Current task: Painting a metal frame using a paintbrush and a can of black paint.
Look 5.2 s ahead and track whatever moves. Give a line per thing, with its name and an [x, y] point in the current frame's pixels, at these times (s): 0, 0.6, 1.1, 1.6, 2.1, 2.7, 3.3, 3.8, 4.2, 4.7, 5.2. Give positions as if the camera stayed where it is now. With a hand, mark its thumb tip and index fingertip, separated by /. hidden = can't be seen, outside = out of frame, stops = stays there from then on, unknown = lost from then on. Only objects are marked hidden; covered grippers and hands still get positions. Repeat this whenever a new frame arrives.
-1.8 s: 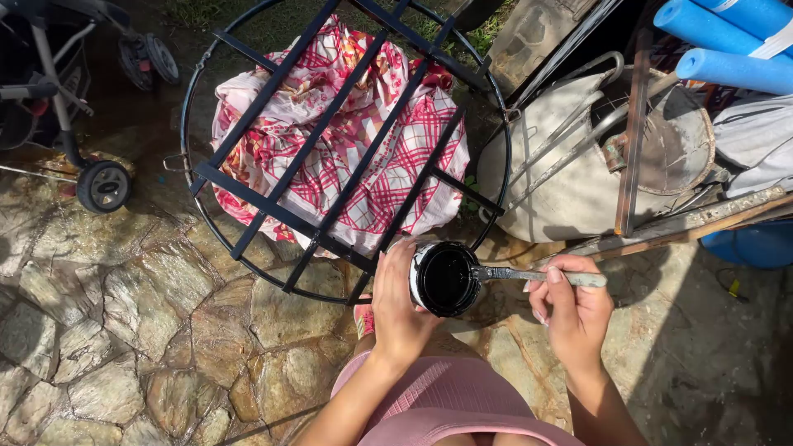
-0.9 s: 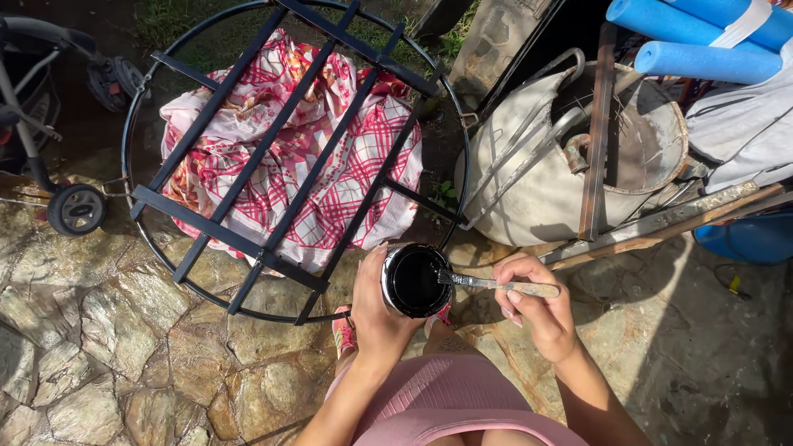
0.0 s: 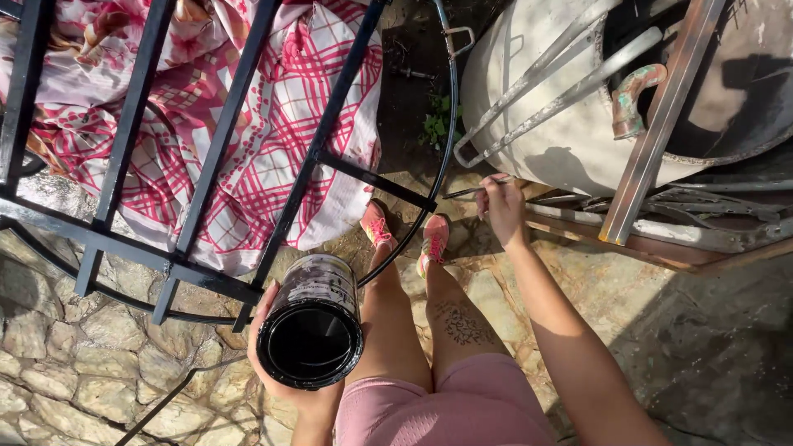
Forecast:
open can of black paint: [311, 325] [251, 265] [242, 268] [246, 268] [251, 267] [241, 263] [314, 222] [316, 230] [345, 224] [371, 205] [403, 171]
small paintbrush: [477, 188] [461, 184] [461, 185] [460, 189] [477, 139] [463, 186] [379, 275] [415, 221] [416, 233] [483, 172] [535, 129]
left hand: [363, 331]/[258, 310] [310, 279]/[196, 247] [300, 282]/[192, 252] [303, 284]/[193, 251] [306, 287]/[200, 249] [294, 280]/[189, 246] [335, 235]/[277, 196] [333, 243]/[277, 205] [343, 252]/[300, 201] [383, 214]/[328, 181] [429, 177]/[355, 150]
right hand: [488, 179]/[485, 187] [467, 176]/[464, 191] [470, 177]/[463, 192] [462, 189]/[461, 187] [483, 132]/[481, 136] [468, 183]/[468, 182] [379, 293]/[392, 276] [434, 207]/[430, 217] [423, 220]/[428, 219] [503, 146]/[496, 160] [562, 122]/[547, 117]

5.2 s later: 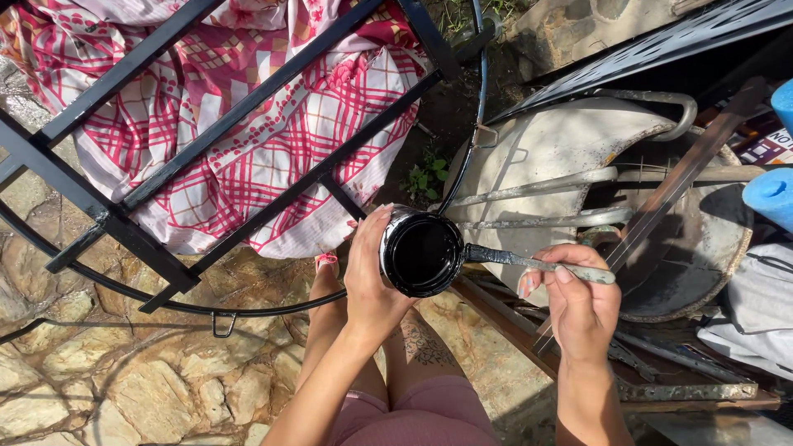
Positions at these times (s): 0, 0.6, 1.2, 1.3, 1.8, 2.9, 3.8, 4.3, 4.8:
open can of black paint: [419, 251] [373, 264] [369, 263] [367, 266] [362, 269] [357, 275] [358, 271] [364, 275] hidden
small paintbrush: [535, 264] [490, 190] [477, 201] [481, 201] [476, 193] [447, 231] [425, 272] [489, 191] [487, 173]
left hand: [436, 265]/[386, 217] [386, 264]/[339, 233] [379, 260]/[333, 233] [379, 261]/[331, 236] [376, 267]/[325, 242] [372, 275]/[317, 248] [368, 269]/[319, 247] [376, 276]/[324, 251] unknown
right hand: [560, 271]/[547, 259] [501, 188]/[492, 184] [482, 213]/[470, 200] [489, 212]/[482, 201] [484, 212]/[474, 197] [448, 247]/[443, 235] [425, 277]/[420, 267] [490, 201]/[489, 192] [501, 182]/[498, 182]

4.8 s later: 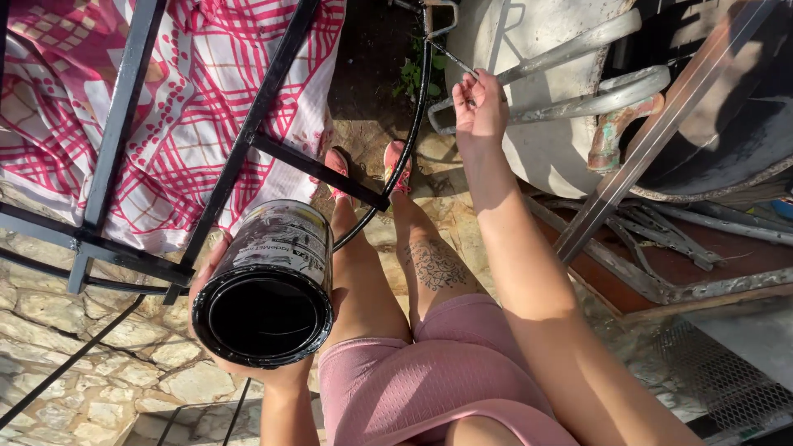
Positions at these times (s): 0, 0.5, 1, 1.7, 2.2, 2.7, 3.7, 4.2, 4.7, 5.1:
open can of black paint: hidden hidden hidden hidden hidden hidden [278, 320] [342, 267] [329, 267] [292, 281]
small paintbrush: [460, 63] [448, 82] [432, 179] [428, 166] [433, 150] [410, 204] [471, 218] [541, 235] [412, 353] [380, 304]
right hand: [480, 71]/[478, 71] [459, 89]/[458, 88] [441, 168]/[443, 179] [423, 169]/[426, 163] [428, 158]/[433, 150] [408, 206]/[414, 203] [479, 41]/[470, 54] [579, 248]/[569, 240] [405, 352]/[425, 341] [389, 294]/[401, 304]

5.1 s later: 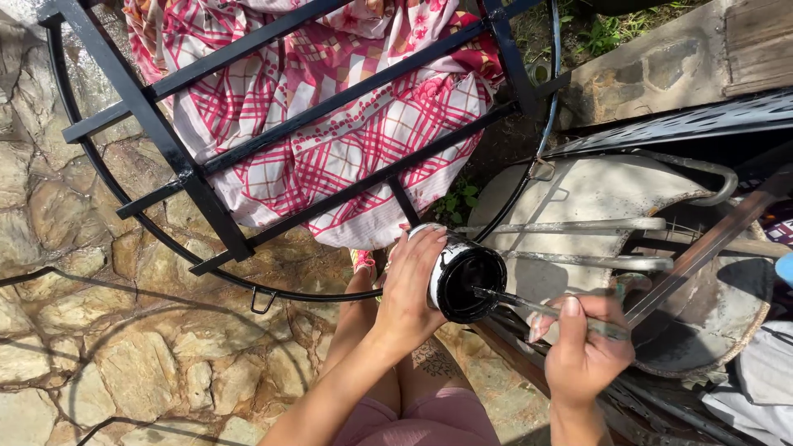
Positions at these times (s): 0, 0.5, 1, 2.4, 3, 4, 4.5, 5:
open can of black paint: [462, 278] [442, 266] [478, 255] [504, 227] [498, 227] [478, 227] [472, 224] [471, 224]
small paintbrush: [549, 312] [512, 302] [562, 275] [556, 182] [569, 177] [557, 181] [552, 186] [565, 177]
left hand: [456, 293]/[444, 242] [427, 282]/[423, 230] [476, 269]/[457, 217] [508, 235]/[483, 192] [502, 232]/[475, 192] [483, 229]/[451, 194] [478, 225]/[447, 190] [473, 225]/[445, 194]
right hand: [572, 303]/[564, 318] [517, 288]/[517, 297] [596, 270]/[589, 275] [563, 176]/[561, 184] [580, 169]/[574, 176] [565, 176]/[561, 181] [558, 185]/[555, 186] [574, 170]/[571, 174]

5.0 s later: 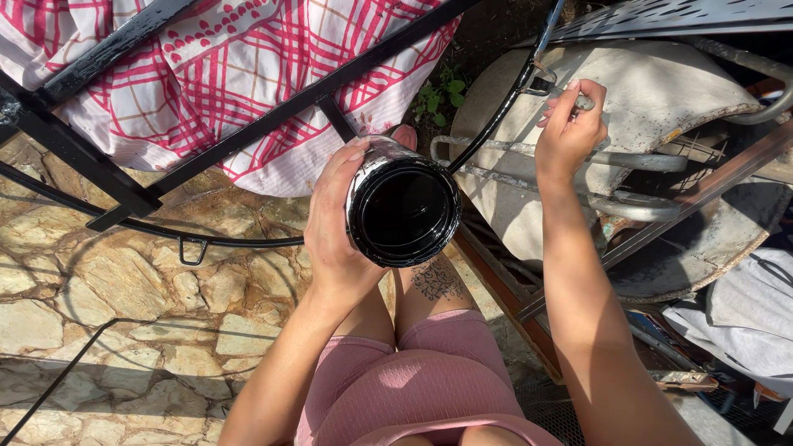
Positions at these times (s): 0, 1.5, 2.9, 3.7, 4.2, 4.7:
open can of black paint: [400, 204] [413, 201] [460, 183] [480, 172] [485, 172] [486, 177]
small paintbrush: [561, 93] [559, 106] [564, 110] [588, 102] [594, 99] [591, 88]
left hand: [405, 203]/[360, 160] [408, 200]/[370, 156] [452, 186]/[422, 134] [472, 176]/[441, 123] [477, 177]/[444, 123] [475, 178]/[445, 128]
right hand: [576, 85]/[571, 88] [572, 101]/[568, 104] [580, 119]/[572, 110] [604, 106]/[591, 101] [610, 102]/[597, 97] [602, 90]/[593, 85]

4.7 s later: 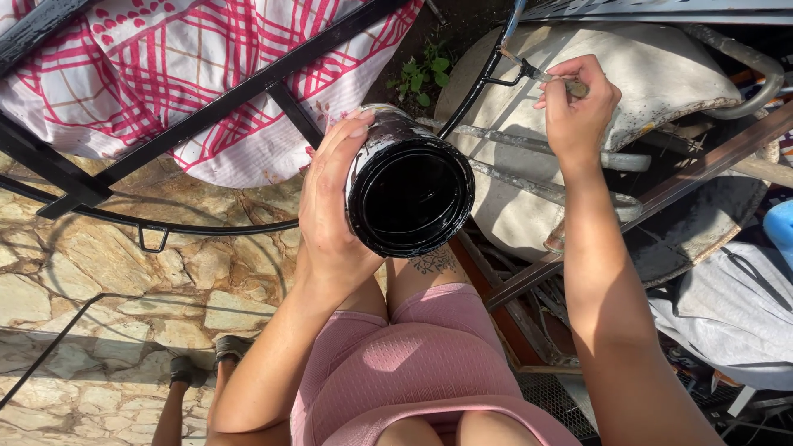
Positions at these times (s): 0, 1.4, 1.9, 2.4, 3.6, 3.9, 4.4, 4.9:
open can of black paint: [406, 186] [394, 214] [384, 227] [378, 231] [362, 242] [356, 245] [360, 244] [401, 249]
small paintbrush: [553, 79] [533, 27] [526, 34] [518, 42] [518, 70] [517, 69] [556, 59] [556, 91]
left hand: [397, 185]/[359, 135] [378, 213]/[346, 168] [377, 232]/[337, 186] [377, 241]/[330, 191] [352, 240]/[310, 203] [347, 243]/[305, 207] [357, 248]/[311, 206] [403, 260]/[356, 203]
right hand: [564, 82]/[554, 77] [545, 16]/[553, 27] unknown

